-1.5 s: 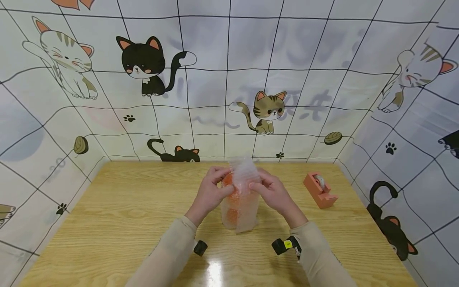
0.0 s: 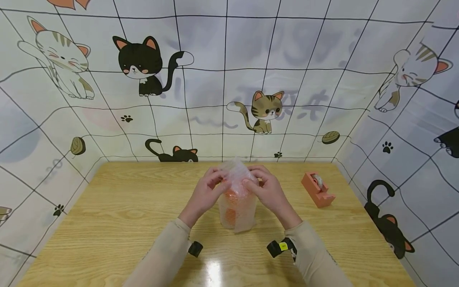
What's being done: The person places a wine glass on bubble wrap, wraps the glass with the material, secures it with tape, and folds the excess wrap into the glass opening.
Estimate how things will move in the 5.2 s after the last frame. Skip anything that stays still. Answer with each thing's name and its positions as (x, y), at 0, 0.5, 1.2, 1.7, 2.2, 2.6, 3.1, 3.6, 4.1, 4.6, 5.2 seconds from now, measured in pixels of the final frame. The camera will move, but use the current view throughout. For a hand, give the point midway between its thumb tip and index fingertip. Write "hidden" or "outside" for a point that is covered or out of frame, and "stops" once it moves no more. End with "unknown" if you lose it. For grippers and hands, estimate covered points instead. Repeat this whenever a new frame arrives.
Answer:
left hand: (234, 180) (235, 174) (237, 173) (239, 179) (238, 184) (237, 189) (238, 190) (238, 187) (235, 185) (231, 186) (235, 182)

